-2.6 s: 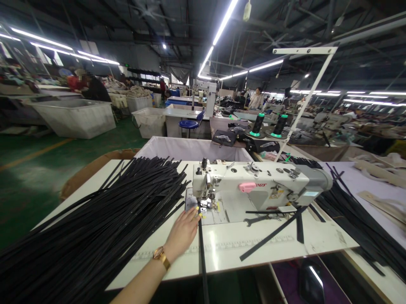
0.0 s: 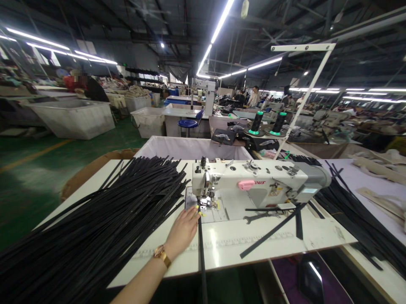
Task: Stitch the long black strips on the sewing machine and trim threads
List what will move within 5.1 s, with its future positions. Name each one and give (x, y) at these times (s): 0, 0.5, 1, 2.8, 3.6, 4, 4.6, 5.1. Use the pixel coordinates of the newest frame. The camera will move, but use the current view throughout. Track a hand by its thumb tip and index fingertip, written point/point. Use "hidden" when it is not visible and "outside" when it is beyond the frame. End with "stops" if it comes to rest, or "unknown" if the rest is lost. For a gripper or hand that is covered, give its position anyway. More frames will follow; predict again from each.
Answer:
long black strip: (271, 232) (271, 232) (271, 232) hidden hidden (197, 248) (199, 235) (200, 236)
small metal thread snips: hidden hidden hidden hidden hidden (211, 282) (207, 221) (207, 222)

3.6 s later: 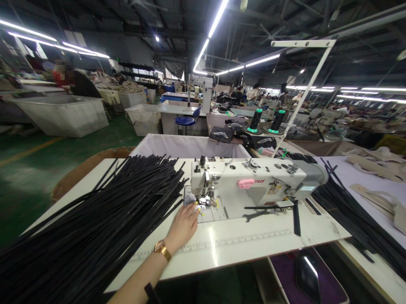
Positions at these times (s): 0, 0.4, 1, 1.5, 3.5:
long black strip: hidden (198, 250) (200, 237) (201, 237) (204, 227)
small metal thread snips: hidden (212, 283) (206, 221) (207, 221) (220, 256)
left hand: (194, 218)/(201, 211) (193, 218)/(199, 209) (193, 217)/(199, 209) (193, 217)/(199, 210) (183, 185)/(182, 189)

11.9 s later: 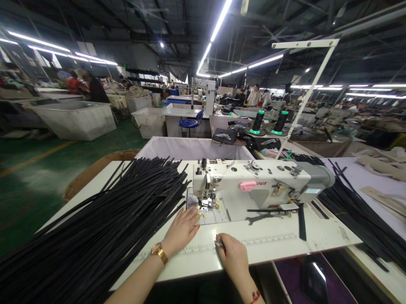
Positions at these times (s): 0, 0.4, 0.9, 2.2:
left hand: (198, 226)/(202, 215) (197, 224)/(202, 214) (200, 195)/(202, 196) (189, 207)/(190, 210)

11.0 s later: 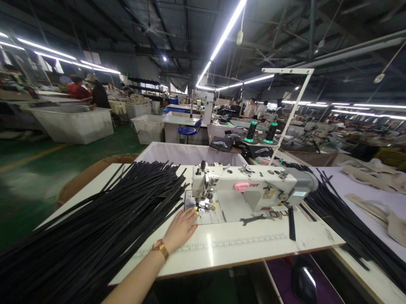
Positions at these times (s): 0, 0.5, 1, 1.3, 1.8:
small metal thread snips: hidden hidden (213, 269) (208, 225) (204, 215)

